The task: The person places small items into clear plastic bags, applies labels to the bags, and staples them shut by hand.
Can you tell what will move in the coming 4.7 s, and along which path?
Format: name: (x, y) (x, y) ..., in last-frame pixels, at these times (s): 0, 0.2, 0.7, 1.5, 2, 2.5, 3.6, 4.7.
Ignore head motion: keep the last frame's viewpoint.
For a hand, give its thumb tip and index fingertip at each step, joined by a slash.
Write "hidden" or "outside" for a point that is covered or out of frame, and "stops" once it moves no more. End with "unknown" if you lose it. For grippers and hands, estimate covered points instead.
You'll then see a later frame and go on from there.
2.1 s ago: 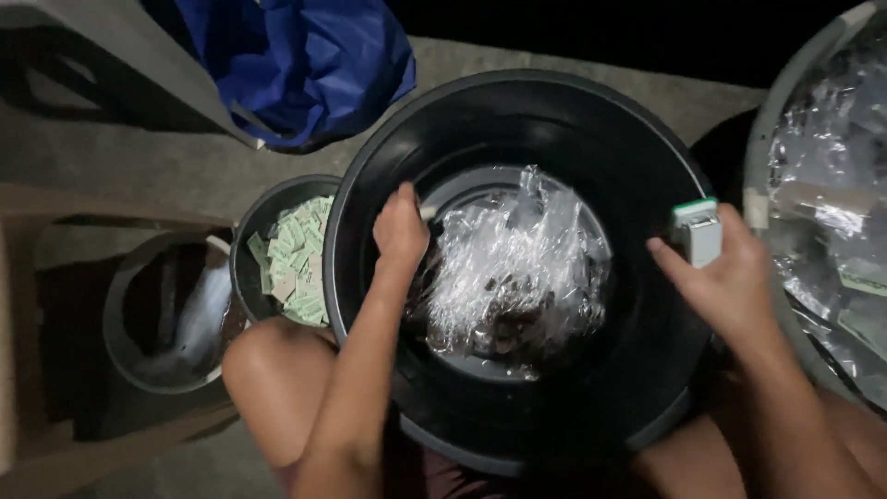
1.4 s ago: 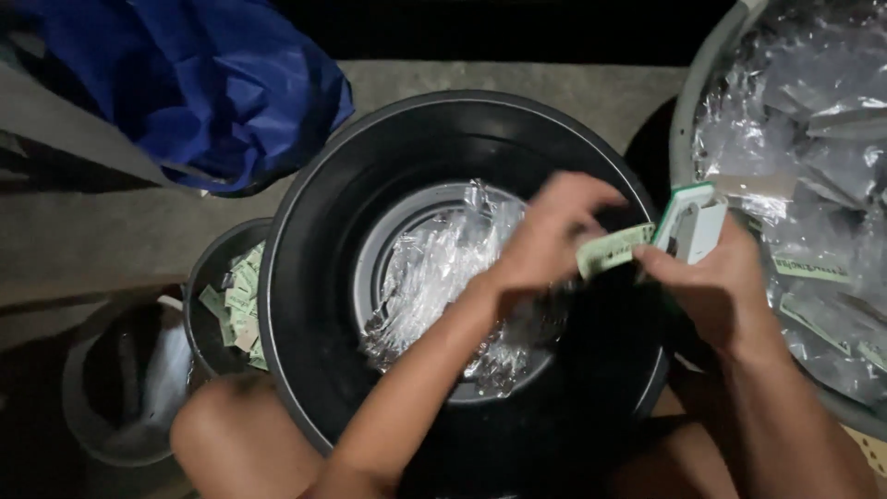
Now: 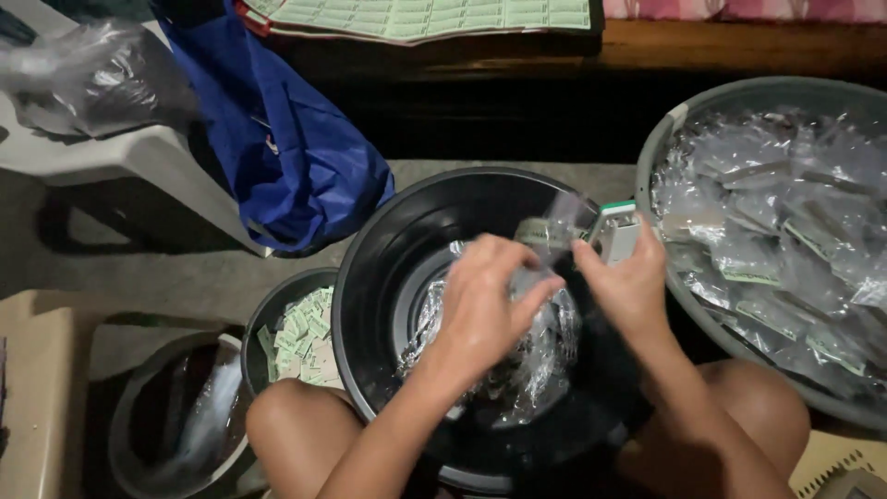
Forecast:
green and white stapler: (615, 230) (619, 248) (609, 255) (622, 228) (644, 226) (617, 238) (625, 243) (558, 223)
green paper label: (546, 233) (542, 260) (550, 268) (546, 266) (569, 235) (554, 242) (551, 269) (519, 279)
small filled clear plastic bag: (552, 247) (548, 271) (541, 304) (530, 306) (579, 251) (560, 263) (546, 298) (529, 319)
small filled clear plastic bag: hidden hidden hidden hidden hidden (460, 256) (529, 290) (518, 324)
left hand: (553, 283)/(534, 261) (558, 269)/(539, 221) (547, 284)/(552, 266) (541, 279)/(531, 266) (465, 208)/(463, 222) (453, 254)/(450, 253) (531, 290)/(544, 273) (535, 292)/(524, 280)
right hand: (574, 249)/(600, 232) (571, 272)/(590, 246) (566, 282)/(585, 264) (596, 225)/(600, 227) (606, 247)/(616, 227) (586, 253)/(605, 227) (568, 273)/(586, 251) (533, 206)/(545, 238)

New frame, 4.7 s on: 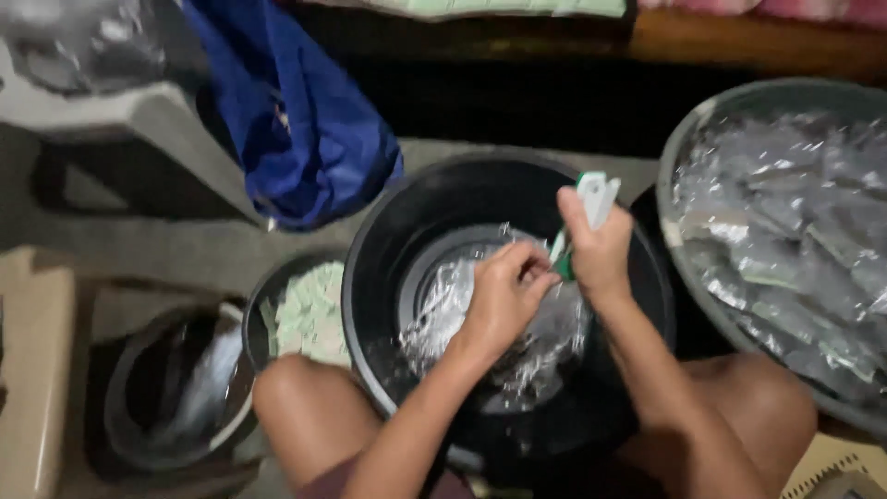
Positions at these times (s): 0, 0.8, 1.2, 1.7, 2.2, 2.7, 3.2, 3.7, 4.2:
green and white stapler: (588, 211) (676, 216) (749, 215) (738, 215) (721, 221) (706, 220) (653, 244) (681, 264) (706, 273)
green paper label: (543, 266) (612, 212) (682, 200) (669, 207) (651, 212) (639, 212) (591, 240) (619, 255) (628, 257)
small filled clear plastic bag: (552, 308) (594, 248) (649, 208) (629, 227) (616, 236) (616, 226) (585, 262) (608, 283) (615, 283)
small filled clear plastic bag: (541, 312) (586, 251) (644, 209) (622, 229) (610, 238) (611, 227) (580, 263) (603, 284) (609, 285)
small filled clear plastic bag: hidden hidden hidden hidden hidden hidden (530, 202) (594, 232) (562, 233)
left hand: (559, 280)/(549, 268) (581, 220)/(583, 205) (527, 259)/(518, 253) (520, 271)/(507, 269) (504, 250)/(483, 246) (499, 260)/(500, 260) (520, 204)/(516, 199) (597, 268)/(579, 218) (545, 221)/(537, 218)
right hand: (563, 192)/(572, 226) (642, 233)/(662, 216) (709, 217)/(741, 194) (694, 223)/(719, 211) (679, 231)/(700, 217) (668, 235)/(679, 216) (618, 254)/(644, 239) (628, 274)/(660, 260) (651, 286)/(681, 268)

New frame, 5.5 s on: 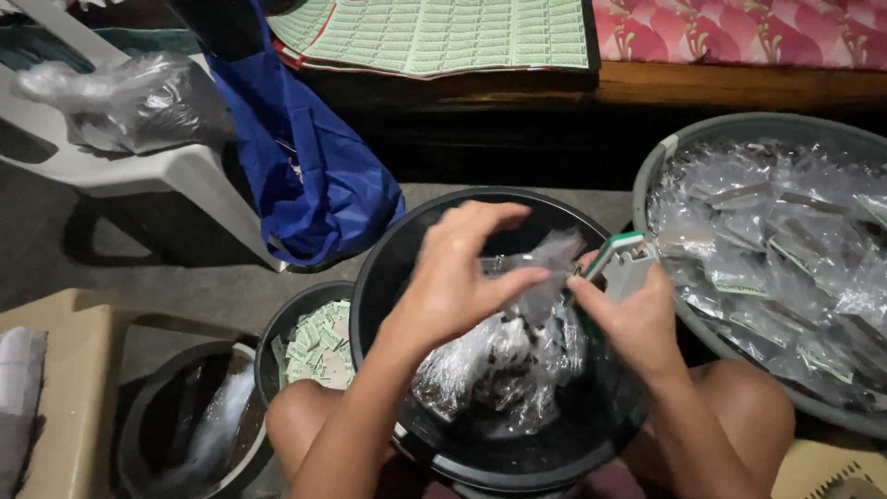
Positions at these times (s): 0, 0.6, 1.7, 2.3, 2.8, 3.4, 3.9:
green and white stapler: (622, 265) (621, 272) (595, 229) (583, 234) (637, 245) (569, 298) (582, 288)
green paper label: (534, 265) (560, 281) (543, 284) (543, 289) (527, 282) (535, 272) hidden
small filled clear plastic bag: (541, 291) (546, 321) (549, 329) (552, 335) (532, 323) (539, 312) hidden
small filled clear plastic bag: (536, 292) (542, 323) (545, 331) (548, 338) (528, 326) (536, 316) hidden
small filled clear plastic bag: (543, 270) (540, 315) (542, 331) (543, 338) (524, 325) (533, 316) hidden
left hand: (537, 283)/(527, 219) (558, 283)/(563, 279) (567, 299)/(553, 287) (560, 303)/(542, 288) (530, 299)/(506, 289) (532, 308)/(512, 261) (501, 290)/(512, 290)
right hand: (565, 287)/(586, 267) (565, 296)/(590, 271) (579, 215)/(581, 237) (565, 217)/(570, 244) (601, 235)/(607, 246) (553, 310)/(563, 287) (568, 310)/(576, 290)

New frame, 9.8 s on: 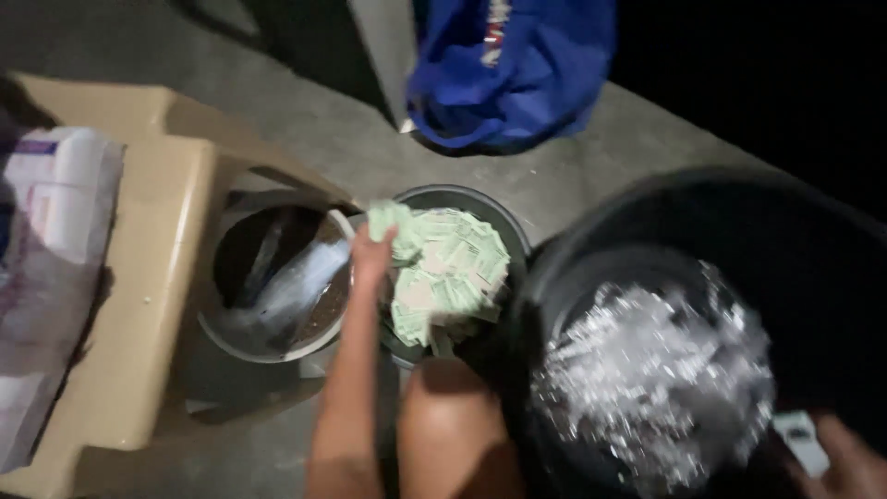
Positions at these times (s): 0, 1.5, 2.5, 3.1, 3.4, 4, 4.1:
green and white stapler: (801, 442) outside (819, 478) outside outside outside outside
handful of green paper labels: (392, 226) (575, 432) (576, 440) (580, 461) stops
green paper label: hidden hidden (614, 477) (778, 478) outside outside outside
small filled clear plastic bag: hidden hidden hidden hidden (660, 342) (722, 365) (783, 392)
left hand: (394, 231)/(386, 225) (608, 426)/(602, 423) (617, 458)/(600, 445) (799, 480)/(780, 457) (691, 299)/(687, 295) (732, 365)/(725, 342) (785, 399)/(784, 365)
right hand: (797, 464)/(807, 430) outside (783, 491)/(817, 477) outside/(827, 497) outside outside outside

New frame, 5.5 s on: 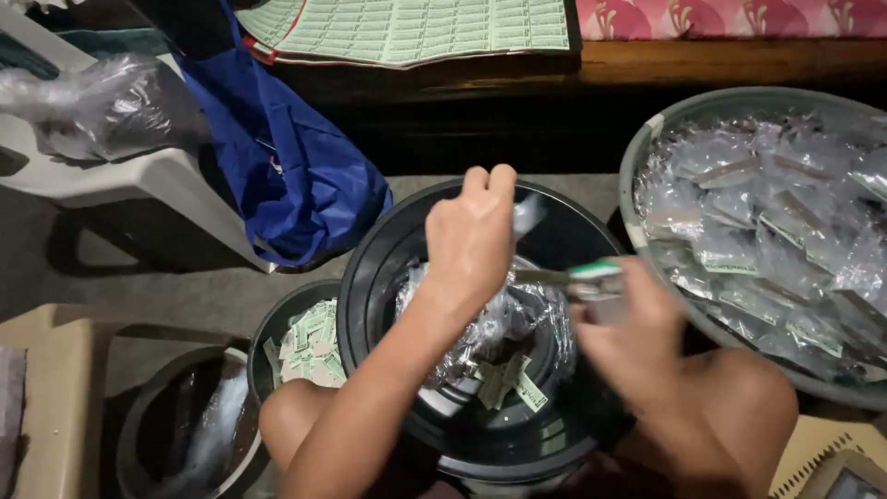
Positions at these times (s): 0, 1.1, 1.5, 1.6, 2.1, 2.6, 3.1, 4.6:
green and white stapler: (596, 287) (612, 233) (629, 231) (653, 225) (591, 207) (640, 206) (709, 211) (635, 237)
green paper label: (541, 277) (556, 260) (542, 257) (547, 259) (549, 258) (578, 209) (625, 214) (569, 247)
small filled clear plastic bag: (510, 256) (540, 295) (540, 296) (544, 299) (558, 296) (573, 247) (619, 216) (557, 257)
left hand: (490, 201)/(500, 190) (542, 262)/(555, 257) (534, 267)/(529, 249) (538, 269)/(527, 240) (560, 269)/(552, 253) (574, 216)/(581, 201) (553, 277)/(513, 274) (543, 265)/(518, 218)
right hand: (566, 295)/(585, 271) (567, 267)/(583, 251) (580, 233)/(601, 228) (601, 209)/(619, 211) (566, 189)/(574, 214) (603, 221)/(613, 202) (656, 219)/(681, 207) (579, 252)/(612, 238)

